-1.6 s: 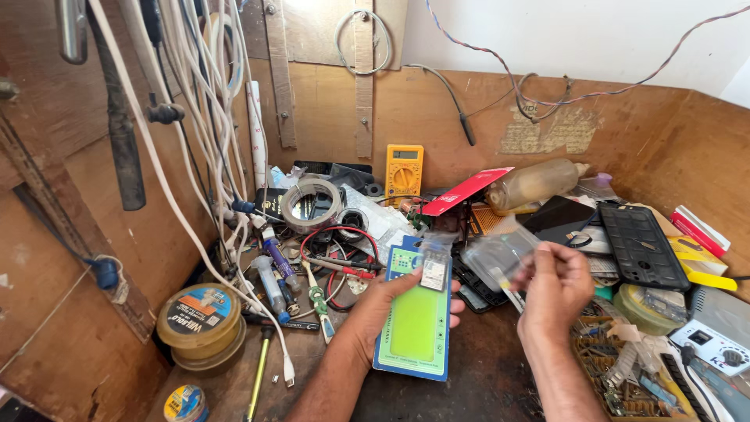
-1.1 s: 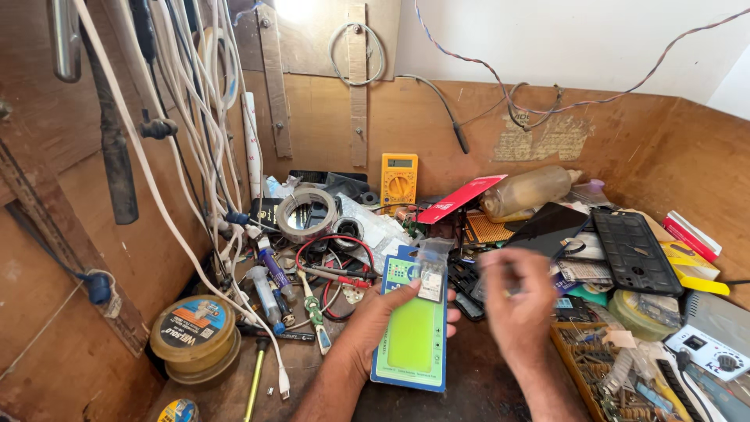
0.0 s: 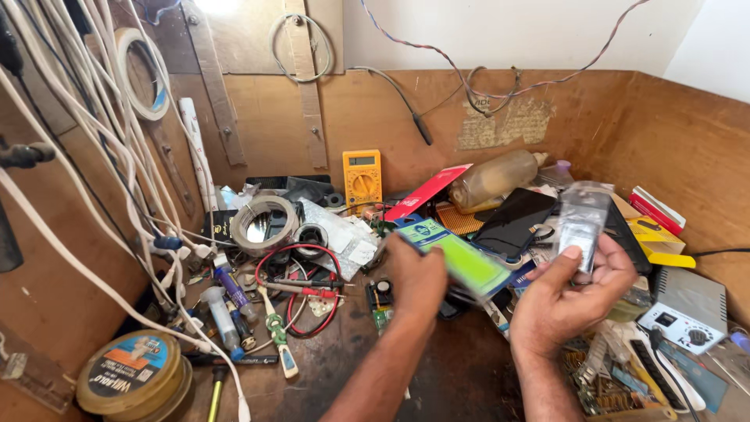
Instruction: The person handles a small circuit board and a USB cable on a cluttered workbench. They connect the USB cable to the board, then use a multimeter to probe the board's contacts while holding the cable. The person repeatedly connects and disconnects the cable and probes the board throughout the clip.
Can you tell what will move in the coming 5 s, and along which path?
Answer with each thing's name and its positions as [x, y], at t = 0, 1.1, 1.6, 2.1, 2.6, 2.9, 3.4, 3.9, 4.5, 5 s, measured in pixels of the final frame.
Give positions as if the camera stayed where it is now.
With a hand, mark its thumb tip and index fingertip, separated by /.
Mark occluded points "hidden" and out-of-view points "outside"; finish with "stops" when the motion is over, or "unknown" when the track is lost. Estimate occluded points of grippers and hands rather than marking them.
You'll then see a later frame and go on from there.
small clear plastic sleeve: [580, 229] [456, 261] [504, 260] [507, 268] stops
small black phone battery with white label: [577, 246] [461, 261] [430, 284] [381, 252] [433, 271] [436, 266] [438, 261] [433, 260] [420, 250] [412, 252]
small phone circuit board with screen: [382, 305] [382, 305] [382, 305] [382, 305] [397, 309] [389, 293] [359, 275] [347, 278] [343, 270] [344, 269]
left hand: [435, 245]/[412, 230] [415, 249]/[440, 261] [425, 285]/[416, 269] [368, 291]/[369, 264] [407, 315]/[366, 291] [394, 307]/[366, 283] [366, 275]/[375, 267] [358, 268]/[374, 245] [360, 268]/[371, 239] [363, 265]/[368, 238]
right hand: [574, 247]/[598, 239] [487, 236]/[489, 240] [519, 245]/[540, 238] [431, 272]/[432, 264] [435, 264]/[436, 260] [437, 263]/[440, 256] [437, 266]/[432, 253] [431, 269]/[429, 245] [419, 260]/[416, 244] [415, 256]/[410, 238]

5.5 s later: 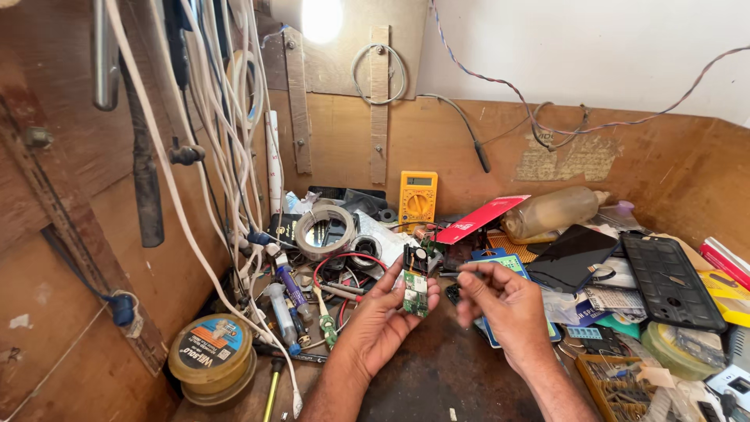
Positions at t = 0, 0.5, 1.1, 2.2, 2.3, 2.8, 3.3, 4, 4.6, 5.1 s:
small black phone battery with white label: [459, 275] [457, 284] [445, 289] [433, 297] [433, 298] [431, 297] [432, 298] [432, 297] [436, 295] [438, 292]
small phone circuit board with screen: [415, 280] [417, 281] [427, 283] [430, 288] [429, 287] [428, 287] [428, 289] [427, 289] [430, 289] [437, 288]
left hand: [402, 280]/[409, 255] [407, 282]/[406, 255] [412, 285]/[417, 258] [419, 287]/[430, 267] [417, 287]/[429, 267] [417, 288]/[428, 267] [419, 287]/[429, 267] [419, 288]/[428, 267] [413, 273]/[436, 281] [420, 277]/[442, 292]
right hand: [466, 280]/[464, 275] [460, 284]/[456, 265] [460, 284]/[451, 269] [441, 299]/[440, 280] [440, 300]/[440, 281] [438, 304]/[440, 286] [438, 306]/[437, 285] [437, 322]/[436, 284] [444, 316]/[445, 287] [450, 306]/[446, 288]

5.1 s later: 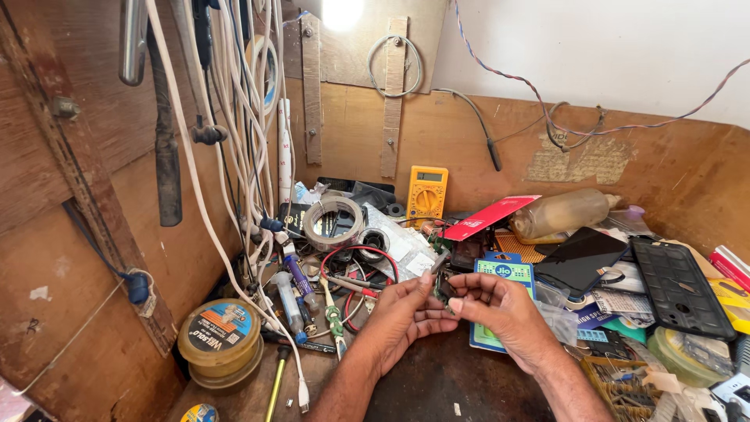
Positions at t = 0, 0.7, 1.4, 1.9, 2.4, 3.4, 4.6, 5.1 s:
small phone circuit board with screen: [443, 285] [471, 269] [462, 276] [462, 277] [461, 279] [458, 280] stops
left hand: [427, 272]/[448, 289] [433, 258]/[433, 246] [457, 265]/[467, 257] [457, 266]/[466, 257] [455, 267]/[464, 257] [452, 268]/[461, 260] stops
right hand: [456, 303]/[451, 285] [509, 268]/[485, 263] [498, 269]/[474, 273] [497, 269]/[471, 272] [496, 270]/[470, 274] [491, 270]/[466, 277] stops

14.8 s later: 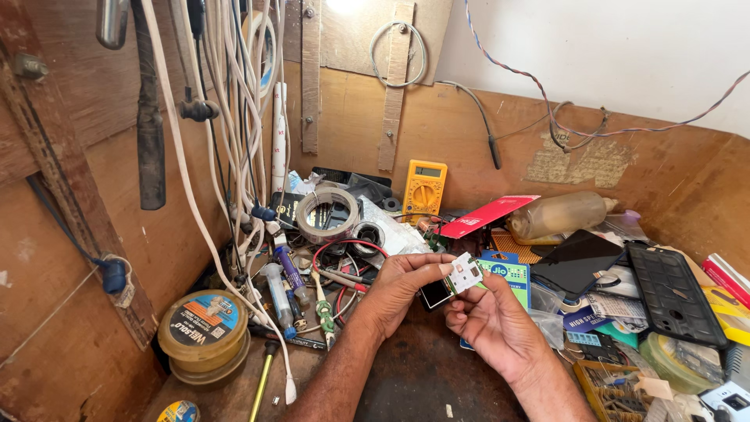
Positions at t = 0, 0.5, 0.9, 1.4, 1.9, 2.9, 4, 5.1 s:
small phone circuit board with screen: [451, 280] [451, 280] [453, 280] [451, 280] [451, 281] [450, 281] [463, 273] [476, 268]
left hand: [446, 269]/[456, 261] [446, 269]/[456, 261] [447, 268]/[457, 261] [445, 268]/[455, 262] [445, 268]/[455, 261] [445, 268]/[454, 262] [403, 231]/[417, 233] [446, 262]/[450, 258]
right hand: [487, 273]/[459, 278] [486, 273]/[459, 277] [486, 272]/[461, 278] [486, 272]/[458, 277] [486, 272]/[459, 277] [486, 274]/[459, 276] [500, 270]/[472, 271] [515, 266]/[476, 270]

